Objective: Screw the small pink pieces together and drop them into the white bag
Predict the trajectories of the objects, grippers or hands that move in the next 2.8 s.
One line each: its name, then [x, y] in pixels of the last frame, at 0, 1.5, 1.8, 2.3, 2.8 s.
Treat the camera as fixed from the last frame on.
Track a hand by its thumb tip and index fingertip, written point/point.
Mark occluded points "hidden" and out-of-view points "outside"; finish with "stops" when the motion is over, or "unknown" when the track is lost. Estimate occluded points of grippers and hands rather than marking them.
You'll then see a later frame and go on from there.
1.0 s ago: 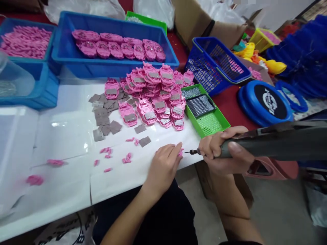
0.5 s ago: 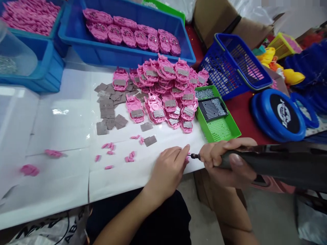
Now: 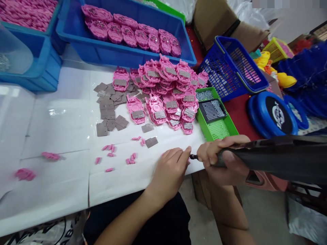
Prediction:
grey electric screwdriver: [271, 157] [321, 154] [320, 128] [311, 122] [305, 120]
left hand: [188, 158]/[192, 149] [187, 159]/[194, 146] [189, 161]/[192, 156] stops
right hand: [226, 152]/[224, 148] [265, 160]/[255, 156] [284, 119]/[276, 124] [265, 117]/[267, 116] [260, 116]/[258, 121]

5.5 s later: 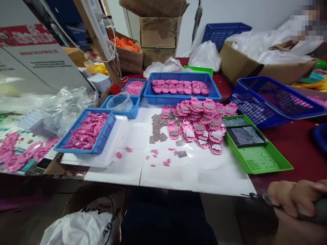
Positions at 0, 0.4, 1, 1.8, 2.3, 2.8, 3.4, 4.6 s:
grey electric screwdriver: hidden outside outside outside outside [306, 169] outside outside
pink plastic toy shell: [173, 131] [173, 131] [176, 131] [218, 172] [224, 180] [224, 182] [224, 180] [224, 178]

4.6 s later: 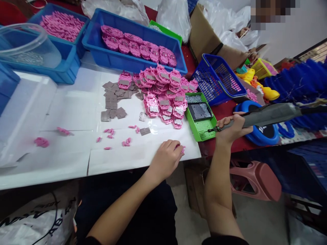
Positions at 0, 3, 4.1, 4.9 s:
grey electric screwdriver: [261, 118] [253, 114] hidden [214, 141]
pink plastic toy shell: [152, 105] [152, 105] [172, 151] [176, 150]
right hand: [236, 117]/[238, 117] [232, 109]/[235, 111] unknown

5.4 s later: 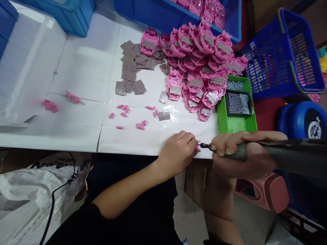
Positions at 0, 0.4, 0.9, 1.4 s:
grey electric screwdriver: [307, 143] outside outside outside

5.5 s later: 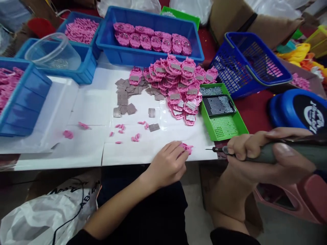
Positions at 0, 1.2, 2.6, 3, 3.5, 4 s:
grey electric screwdriver: [281, 152] [298, 131] [288, 152] [266, 147] [247, 148] [246, 148]
left hand: [185, 159]/[192, 155] [190, 149]/[191, 150] stops
right hand: [267, 147]/[275, 138] [296, 118]/[289, 115] [256, 142]/[258, 132] [228, 141]/[231, 135] [228, 143]/[230, 136] [225, 143]/[229, 136]

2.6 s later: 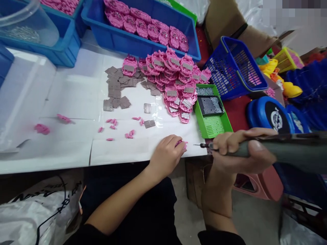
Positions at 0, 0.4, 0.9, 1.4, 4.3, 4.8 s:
grey electric screwdriver: [273, 150] [257, 145] [242, 146] [240, 146] hidden hidden
right hand: [248, 140]/[250, 133] [225, 140]/[227, 134] [224, 142]/[226, 135] [221, 141]/[225, 135] unknown

